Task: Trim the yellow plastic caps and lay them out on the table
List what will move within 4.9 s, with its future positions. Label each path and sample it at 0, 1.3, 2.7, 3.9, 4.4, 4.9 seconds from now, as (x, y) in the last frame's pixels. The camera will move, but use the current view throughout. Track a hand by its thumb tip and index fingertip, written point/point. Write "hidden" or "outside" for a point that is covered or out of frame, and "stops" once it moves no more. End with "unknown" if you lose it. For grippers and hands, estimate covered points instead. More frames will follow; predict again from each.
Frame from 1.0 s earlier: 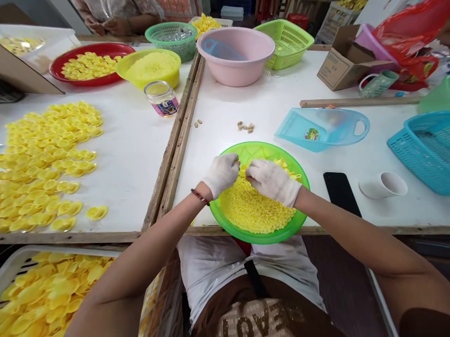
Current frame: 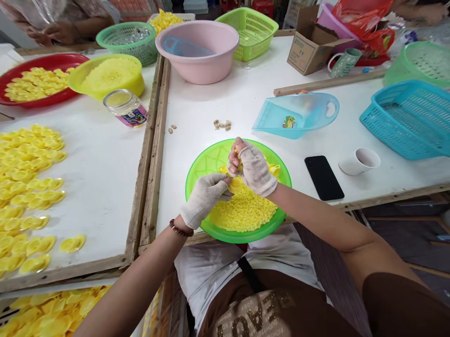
yellow plastic cap: (230, 182) (90, 211) stops
yellow plastic cap: hidden (202, 181) (228, 189) (58, 200) (63, 207) (69, 216)
yellow plastic cap: hidden hidden hidden hidden (218, 175) (209, 180)
right hand: (236, 130)/(236, 153) (218, 181)/(216, 185) (240, 153)/(247, 168) (239, 172)/(240, 175) (223, 171)/(223, 175) (228, 210)/(235, 211)

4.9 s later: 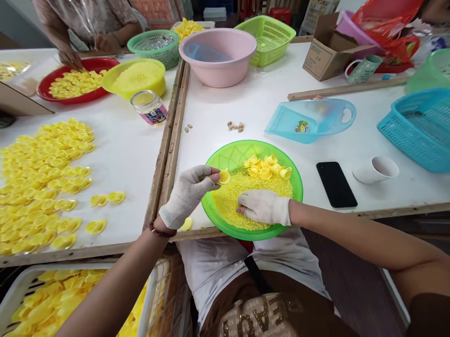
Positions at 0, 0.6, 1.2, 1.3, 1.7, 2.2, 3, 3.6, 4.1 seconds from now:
yellow plastic cap: (223, 177) (248, 184) (247, 185) (246, 185) (248, 185) (242, 184) (244, 188) (116, 214) (115, 214)
left hand: (223, 175)/(220, 174) (249, 184)/(246, 187) (249, 182)/(244, 185) (248, 182)/(244, 184) (249, 184)/(245, 186) (241, 181)/(238, 181) (244, 186)/(242, 187) (112, 211)/(111, 219) (235, 179)/(232, 173)
right hand: (238, 208)/(244, 210) (259, 131)/(254, 157) (246, 173)/(250, 182) (248, 171)/(249, 180) (250, 165)/(252, 174) (253, 171)/(259, 178) (250, 168)/(250, 174) (258, 168)/(255, 171) (247, 168)/(248, 172)

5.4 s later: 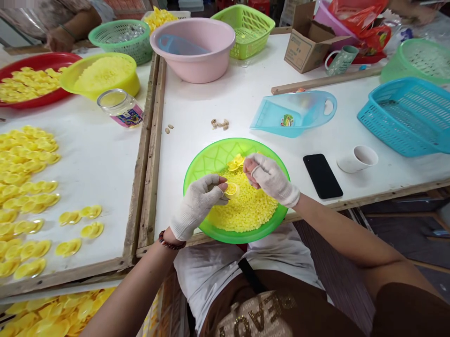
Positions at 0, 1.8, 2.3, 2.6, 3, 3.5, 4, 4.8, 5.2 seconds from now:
yellow plastic cap: (231, 189) hidden (77, 203) stops
yellow plastic cap: hidden hidden (197, 184) (211, 182) (224, 180) (234, 190) (230, 187) (119, 221) (114, 230)
right hand: (243, 163)/(246, 173) (242, 160)/(240, 168) (210, 188)/(205, 190) (225, 207)/(229, 203) (225, 167)/(240, 180) (229, 140)/(236, 161) (239, 180)/(244, 185) (232, 168)/(232, 169) (219, 176)/(221, 181)

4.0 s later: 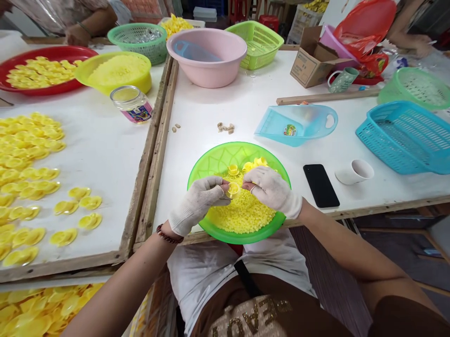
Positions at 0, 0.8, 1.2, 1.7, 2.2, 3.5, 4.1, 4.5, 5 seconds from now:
yellow plastic cap: (233, 188) (120, 214) (114, 222) stops
yellow plastic cap: hidden hidden (215, 175) (214, 180) (239, 195) (110, 207) (114, 206) stops
yellow plastic cap: hidden hidden hidden hidden hidden hidden (236, 182) (220, 181) (238, 193)
left hand: (233, 187)/(229, 189) (114, 213)/(115, 220) (164, 192)/(164, 186) (214, 178)/(214, 178) (239, 191)/(237, 197) (106, 201)/(102, 209) (235, 179)/(235, 180) (221, 180)/(218, 179) (239, 191)/(238, 193)
right hand: (243, 182)/(247, 187) (234, 171)/(234, 172) (223, 177)/(224, 182) (228, 214)/(238, 216) (242, 144)/(242, 170) (251, 172)/(246, 172) (242, 179)/(240, 181) (228, 212)/(237, 214) (242, 146)/(242, 168)

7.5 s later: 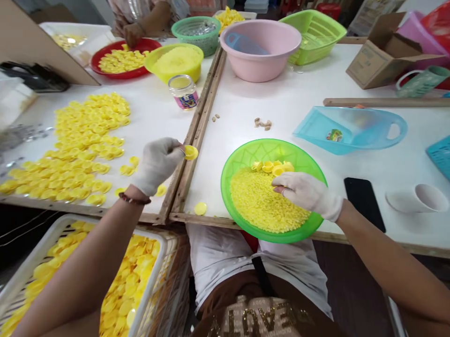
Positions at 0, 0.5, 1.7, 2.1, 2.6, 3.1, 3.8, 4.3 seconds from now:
yellow plastic cap: (190, 152) (166, 164) stops
yellow plastic cap: hidden hidden (273, 192) (274, 191) (266, 194) (168, 143) (158, 155) (158, 155)
yellow plastic cap: hidden hidden hidden hidden hidden (279, 171) (259, 176) (254, 178)
left hand: (187, 150)/(187, 153) (172, 154)/(171, 156) (276, 191)/(271, 190) (276, 191)/(269, 188) (267, 193)/(268, 192) (169, 144)/(168, 145) (249, 176)/(248, 162) (253, 176)/(256, 176)
right hand: (276, 188)/(274, 193) (267, 163)/(261, 166) (291, 144)/(283, 168) (300, 139)/(289, 165) (269, 186)/(266, 188) (279, 166)/(275, 168) (266, 169)/(263, 173) (265, 200)/(272, 206)

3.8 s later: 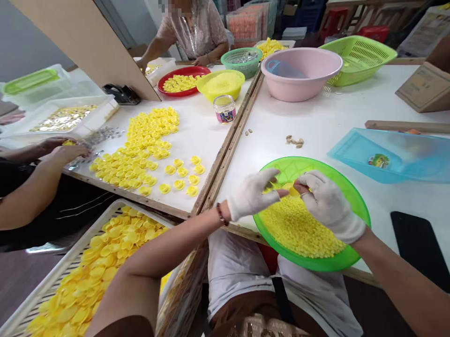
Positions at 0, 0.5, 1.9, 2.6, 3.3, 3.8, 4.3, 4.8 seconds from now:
yellow plastic cap: (293, 191) (287, 191) (306, 199) (304, 204) (232, 169) (195, 151) stops
yellow plastic cap: hidden hidden hidden hidden hidden (296, 181) (286, 184) (301, 206)
left hand: (281, 189)/(279, 175) (284, 190)/(286, 191) (301, 194)/(296, 196) (299, 200)/(296, 206) unknown
right hand: (299, 185)/(294, 188) (292, 217)/(299, 225) (315, 203)/(314, 203) (304, 203)/(304, 203) (321, 196)/(317, 198) (300, 183)/(299, 186) (287, 220)/(289, 222) (328, 168)/(318, 188)

